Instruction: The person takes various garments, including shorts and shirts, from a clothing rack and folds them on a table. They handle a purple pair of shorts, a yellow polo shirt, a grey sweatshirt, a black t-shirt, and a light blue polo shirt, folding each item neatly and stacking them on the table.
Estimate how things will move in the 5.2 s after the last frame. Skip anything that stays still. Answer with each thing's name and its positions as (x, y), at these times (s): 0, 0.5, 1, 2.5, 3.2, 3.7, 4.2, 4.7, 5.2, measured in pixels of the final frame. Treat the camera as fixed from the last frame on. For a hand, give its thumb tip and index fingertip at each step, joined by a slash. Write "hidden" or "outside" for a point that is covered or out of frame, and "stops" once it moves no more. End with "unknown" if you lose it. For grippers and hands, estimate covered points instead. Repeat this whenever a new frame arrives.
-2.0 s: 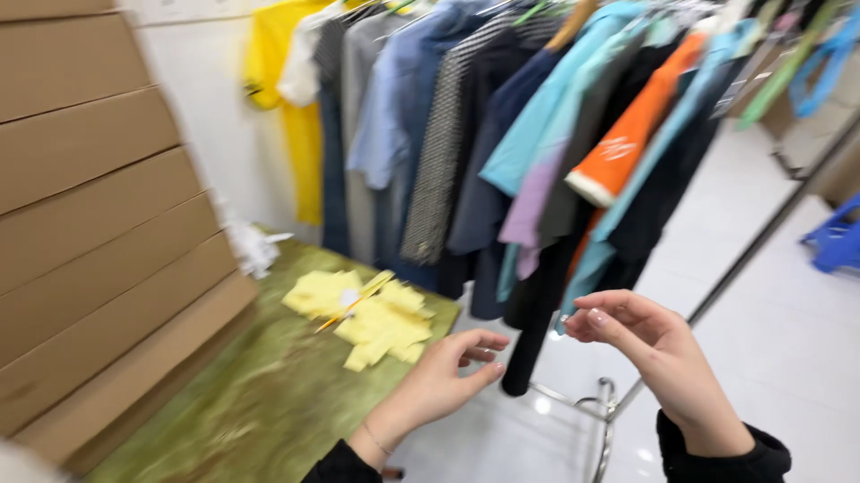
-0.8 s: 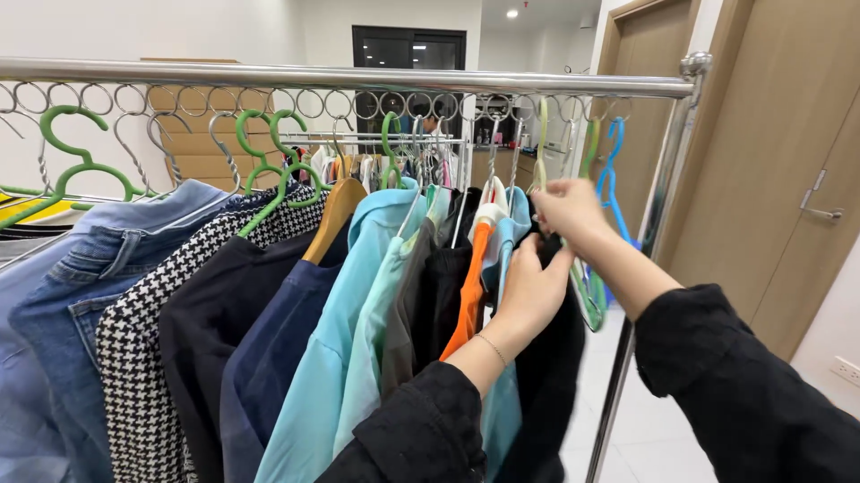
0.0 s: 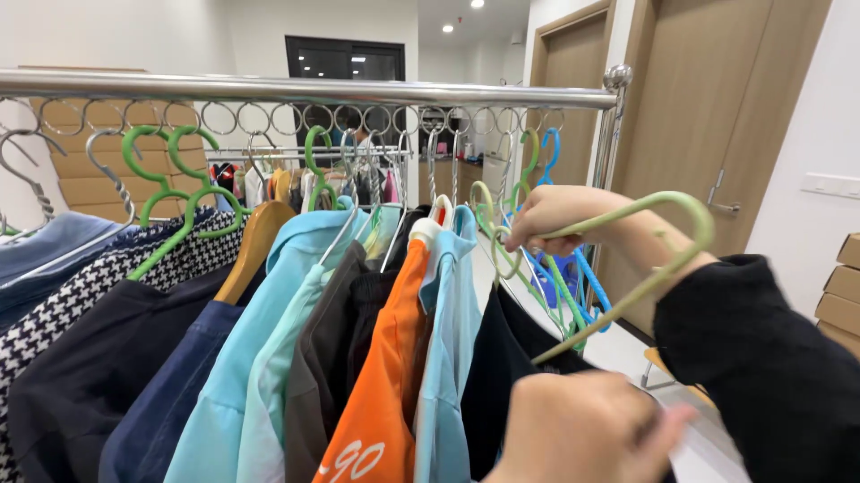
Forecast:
black printed t-shirt: (511, 382) (509, 417) (497, 453) outside outside hidden hidden hidden hidden
pale green plastic hanger: (585, 262) (554, 245) (511, 267) hidden hidden hidden hidden hidden hidden
left hand: (688, 410)/(638, 424) (534, 377)/(519, 399) (515, 392)/(513, 406) outside unknown
right hand: (509, 248)/(533, 242) (506, 184)/(509, 199) (490, 223)/(500, 211) unknown

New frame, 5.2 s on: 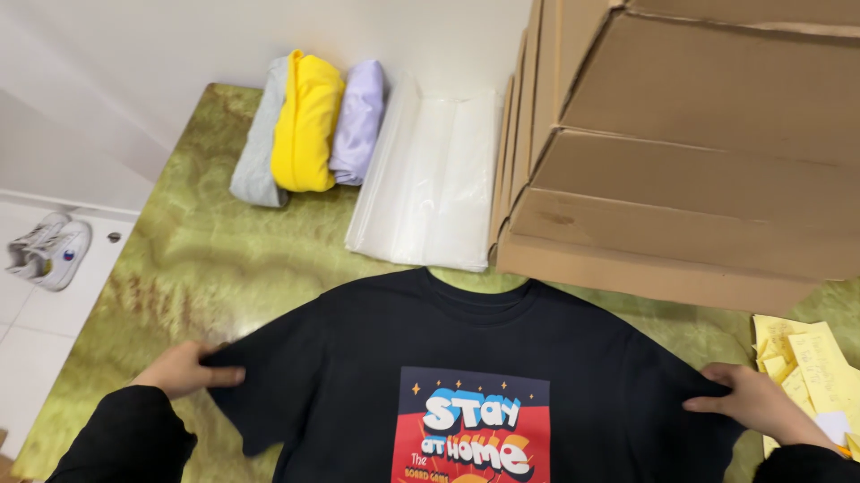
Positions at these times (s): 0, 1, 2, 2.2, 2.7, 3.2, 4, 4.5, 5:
black printed t-shirt: (470, 396) (471, 434) (468, 405) (465, 410) (457, 452) (456, 463) outside (457, 479) outside
left hand: (244, 377)/(236, 368) (376, 357)/(379, 359) (343, 287)/(334, 282) (339, 294)/(335, 280) (308, 367)/(316, 344) (296, 393)/(322, 389) (318, 470)/(308, 450) (309, 423)/(312, 406) (327, 437)/(321, 397)
right hand: (686, 406)/(702, 375) (673, 393)/(665, 375) (608, 332)/(623, 324) (616, 343)/(630, 309) (645, 403)/(641, 387) (623, 425)/(605, 418) outside/(604, 475) (614, 444)/(610, 420) (611, 468)/(618, 408)

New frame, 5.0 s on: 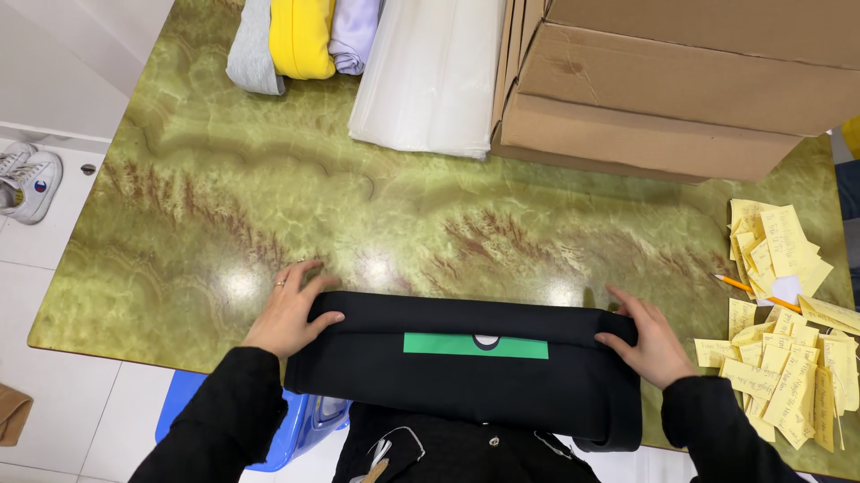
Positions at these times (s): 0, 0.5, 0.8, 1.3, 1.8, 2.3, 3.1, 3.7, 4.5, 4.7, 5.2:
black printed t-shirt: (465, 360) (468, 382) (468, 376) (473, 378) (465, 356) (460, 353) (454, 349) (600, 343) (566, 312) (515, 297) (302, 193)
left hand: (342, 317)/(334, 283) (340, 366)/(324, 372) (344, 358)/(334, 334) (338, 366)/(319, 360) (323, 348)/(319, 325) (344, 357)/(323, 332) (335, 384)/(326, 373) (594, 340)/(586, 313) (555, 281)/(533, 274) (497, 268)/(505, 262) (343, 214)/(353, 201)
right hand: (601, 339)/(610, 288) (595, 387)/(607, 378) (589, 355)/(588, 328) (602, 373)/(613, 361) (596, 324)/(598, 296) (582, 321)/(578, 286) (467, 368)/(459, 336) (523, 341)/(500, 336) (562, 299)/(561, 305) (507, 279)/(508, 273) (329, 193)/(337, 189)

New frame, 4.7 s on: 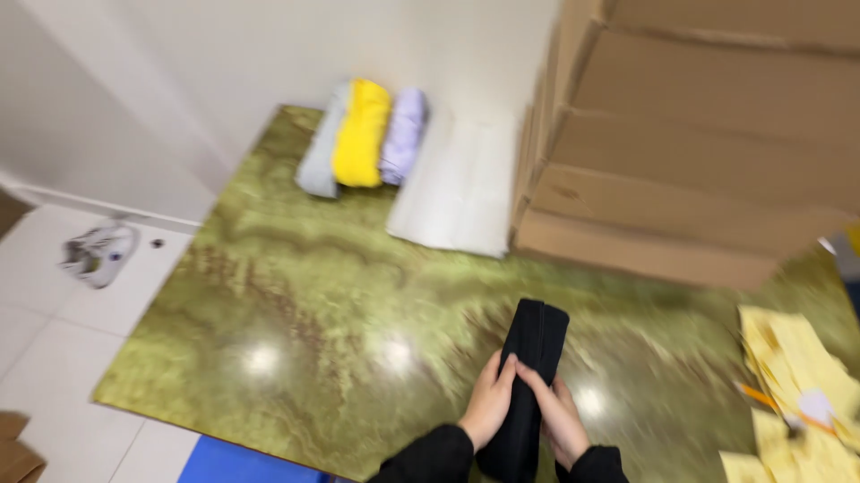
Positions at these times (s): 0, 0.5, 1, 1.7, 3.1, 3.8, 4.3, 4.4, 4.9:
black printed t-shirt: (525, 382) (372, 286) (382, 184) (389, 130) (408, 159) stops
left hand: (512, 356)/(520, 351) (379, 296)/(386, 285) (382, 201)/(381, 207) (387, 185)/(377, 190) outside unknown
right hand: (520, 366)/(523, 361) (369, 278)/(375, 274) (385, 153)/(409, 152) (394, 119)/(410, 95) outside unknown

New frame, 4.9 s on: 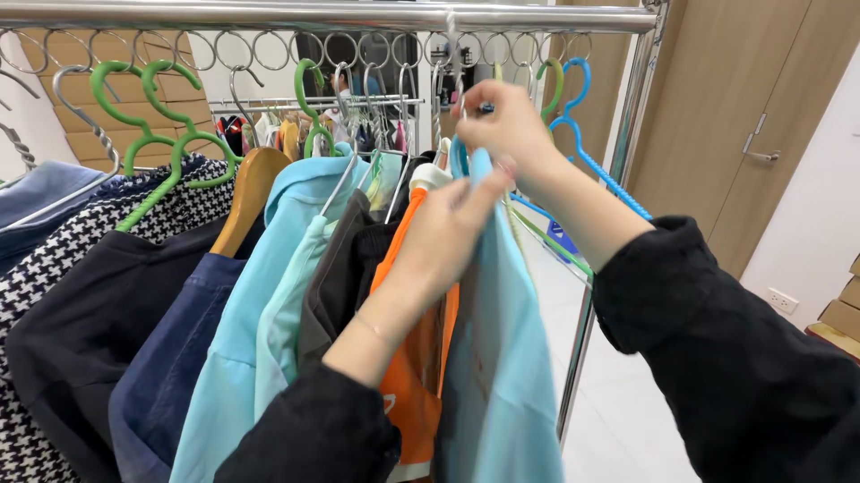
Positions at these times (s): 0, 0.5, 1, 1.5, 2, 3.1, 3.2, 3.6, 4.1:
light blue polo shirt: (504, 342) (533, 395) (473, 369) (469, 414) outside outside outside outside hidden
silver wire hanger: (462, 114) (558, 204) (532, 181) (473, 239) (473, 239) hidden hidden hidden hidden
left hand: (510, 167)/(472, 215) (583, 330)/(527, 358) (478, 274)/(478, 295) (469, 338)/(466, 346) (518, 457)/(501, 473) outside outside unknown
right hand: (466, 131)/(456, 115) (471, 197)/(474, 209) (489, 121)/(478, 129) (491, 156)/(495, 129) outside (560, 449)/(560, 450) (545, 444)/(548, 445) outside outside

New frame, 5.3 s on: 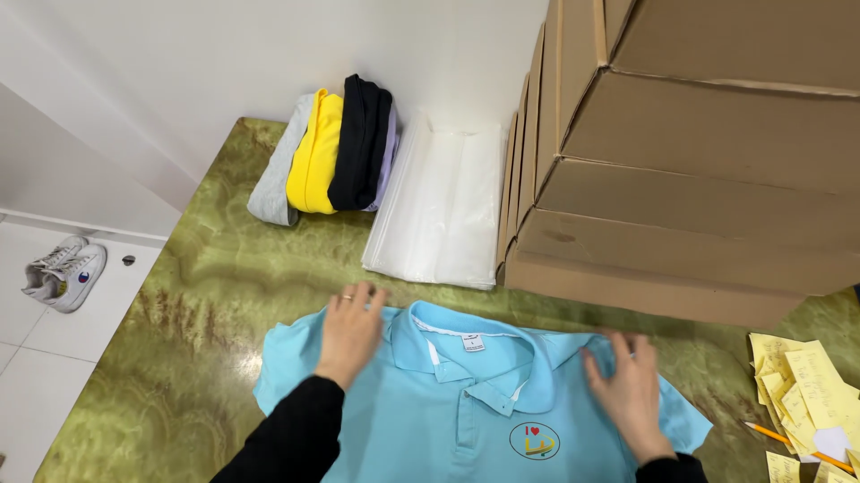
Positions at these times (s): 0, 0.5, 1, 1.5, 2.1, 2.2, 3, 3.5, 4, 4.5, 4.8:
light blue polo shirt: (477, 409) (474, 407) (464, 415) (482, 421) (467, 429) (469, 432) (468, 434) (489, 436) (489, 428) (488, 434) (481, 437)
left hand: (370, 318)/(382, 295) (452, 303)/(454, 324) (238, 380)/(241, 379) (341, 370)/(315, 370) (268, 406)/(236, 404) (281, 410)/(255, 421) (269, 396)/(279, 381) (458, 481)/(466, 467) (353, 330)/(330, 310) (348, 318)/(334, 321) (348, 325)/(334, 326)
right hand: (587, 354)/(601, 332) (528, 304)/(530, 315) (530, 398)/(529, 370) (537, 394)/(532, 373) (537, 396)/(533, 376) (538, 397)/(535, 376) (536, 396)/(533, 374) (538, 398)/(534, 380) (659, 404)/(703, 410) (728, 393)/(752, 399) (679, 455)/(700, 454)

